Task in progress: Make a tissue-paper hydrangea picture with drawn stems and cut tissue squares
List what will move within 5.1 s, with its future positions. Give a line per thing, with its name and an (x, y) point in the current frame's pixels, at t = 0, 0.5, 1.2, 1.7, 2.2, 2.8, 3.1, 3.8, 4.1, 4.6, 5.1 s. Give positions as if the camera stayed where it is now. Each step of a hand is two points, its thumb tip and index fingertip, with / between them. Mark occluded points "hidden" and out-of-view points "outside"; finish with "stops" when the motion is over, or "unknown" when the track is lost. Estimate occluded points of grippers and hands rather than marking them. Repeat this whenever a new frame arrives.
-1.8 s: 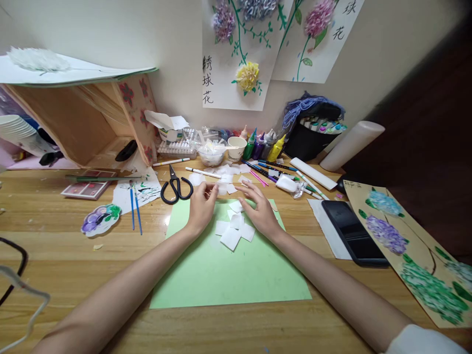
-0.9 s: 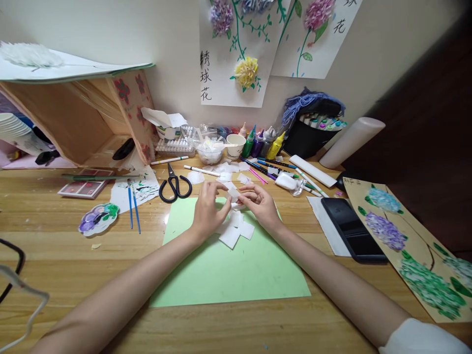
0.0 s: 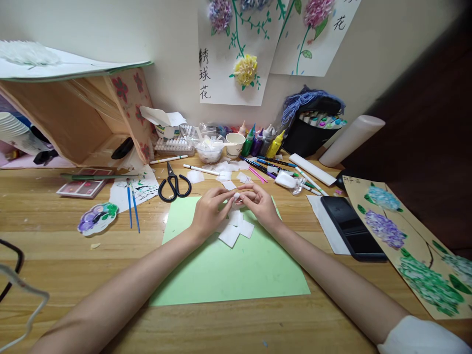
small stack of white tissue squares: (237, 199) (236, 199) (236, 198) (237, 198) (235, 200) (234, 200) (232, 198) (235, 203) (235, 203) (233, 188) (233, 192)
thin white tissue square: hidden hidden hidden hidden hidden hidden (220, 196) (214, 186) stops
left hand: (234, 199)/(238, 194) (236, 201)/(239, 193) (236, 201)/(240, 194) (237, 202)/(240, 193) (234, 202)/(239, 197) (234, 201)/(235, 201) (226, 191)/(226, 195) (209, 184)/(207, 176) (210, 185)/(212, 177) (227, 191)/(228, 187) (237, 202)/(230, 202)
right hand: (240, 194)/(239, 189) (238, 197)/(239, 189) (240, 195)/(240, 189) (239, 196)/(239, 189) (236, 200)/(238, 194) (236, 201)/(238, 195) (237, 199)/(238, 195) (242, 199)/(238, 198) (247, 204)/(240, 200) (240, 196)/(238, 198) (238, 198)/(239, 199)

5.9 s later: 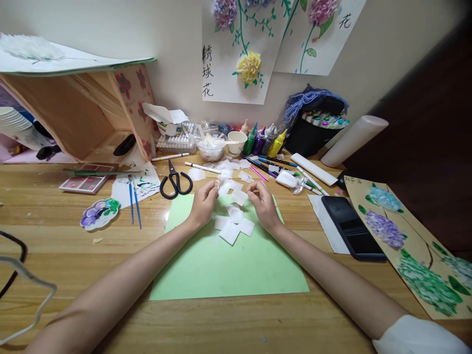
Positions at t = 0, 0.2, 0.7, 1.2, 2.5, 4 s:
left hand: (218, 188)/(215, 197) (224, 192)/(221, 201) (235, 198)/(228, 204) (233, 195)/(233, 205) (235, 191)/(238, 199) (238, 195)/(235, 196)
right hand: (249, 192)/(248, 195) (238, 197)/(237, 196) (239, 195)/(242, 200) (240, 195)/(239, 195) (238, 199)/(233, 191) (238, 202)/(230, 193)

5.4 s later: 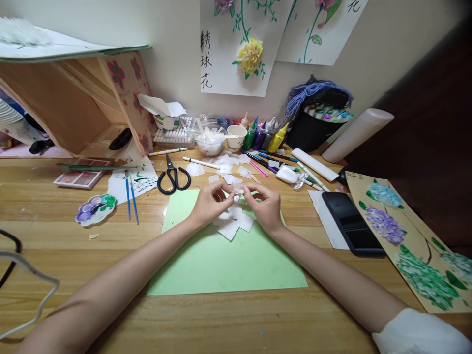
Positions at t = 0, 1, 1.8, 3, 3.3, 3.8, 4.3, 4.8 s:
left hand: (236, 194)/(232, 197) (229, 189)/(224, 201) (234, 190)/(226, 202) (229, 185)/(227, 187) (235, 193)/(233, 189) (234, 194)/(235, 194) (232, 190)/(230, 193) (233, 194)/(230, 192)
right hand: (244, 190)/(239, 190) (240, 190)/(239, 191) (250, 181)/(251, 191) (236, 193)/(236, 194) (237, 192)/(236, 193) (236, 195)/(233, 194) (234, 195)/(236, 183) (239, 192)/(238, 194)

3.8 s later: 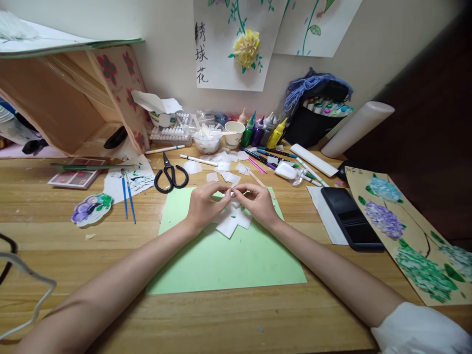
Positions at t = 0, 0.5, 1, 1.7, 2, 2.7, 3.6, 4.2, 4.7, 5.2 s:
right hand: (233, 192)/(231, 192) (232, 193)/(234, 180) (237, 189)/(236, 191) (235, 191)/(229, 191) (235, 191)/(231, 191) (235, 193)/(230, 191) (238, 189)/(239, 184) (235, 191)/(236, 186) (235, 191)/(233, 191) (236, 190)/(235, 191)

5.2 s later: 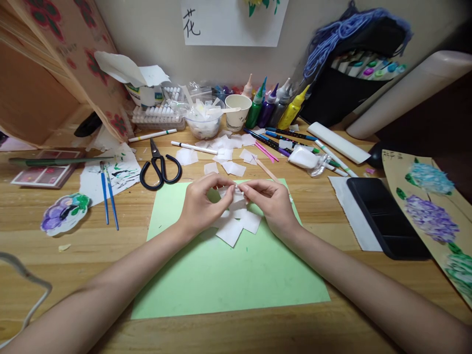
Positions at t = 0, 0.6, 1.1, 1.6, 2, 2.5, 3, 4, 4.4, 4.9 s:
small stack of white tissue squares: (237, 194) (236, 194) (235, 194) (235, 189) (237, 190) (236, 189) (235, 185) (241, 167) (234, 179) (232, 175)
left hand: (234, 189)/(235, 189) (233, 187)/(235, 187) (233, 185)/(235, 186) (233, 187)/(233, 180) (239, 193)/(234, 187) (234, 193)/(233, 190) (228, 189)/(227, 189) (207, 169)/(204, 171) (232, 184)/(227, 177) (224, 177)/(224, 181)
right hand: (239, 188)/(238, 188) (242, 189)/(237, 185) (240, 193)/(237, 185) (237, 192)/(240, 185) (240, 187)/(243, 183) (237, 190)/(238, 178) (238, 186)/(240, 177) (254, 170)/(249, 170) (241, 183)/(234, 179) (241, 180)/(240, 178)

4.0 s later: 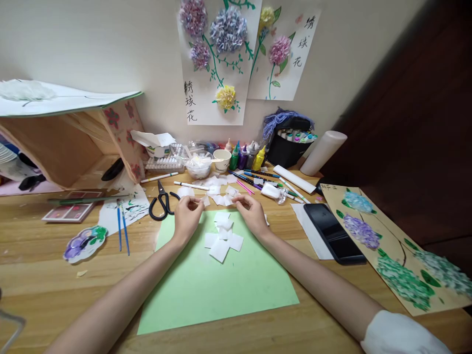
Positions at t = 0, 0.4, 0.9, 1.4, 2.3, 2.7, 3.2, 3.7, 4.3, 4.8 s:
small stack of white tissue squares: (227, 200) (222, 208) (220, 205) (220, 205) (222, 220) (222, 211) stops
left hand: (203, 202)/(201, 203) (221, 212)/(217, 207) (215, 207)/(216, 210) (215, 207)/(216, 211) (210, 209)/(213, 208) (213, 209)/(216, 211) (219, 211)/(217, 214) (220, 211)/(219, 214) (221, 212)/(220, 214) (224, 215)/(218, 219)
right hand: (236, 201)/(233, 202) (227, 211)/(222, 208) (227, 209)/(226, 207) (225, 210)/(227, 206) (229, 225)/(225, 218) (228, 212)/(227, 215) (227, 208)/(225, 211) (227, 209)/(228, 212) stops

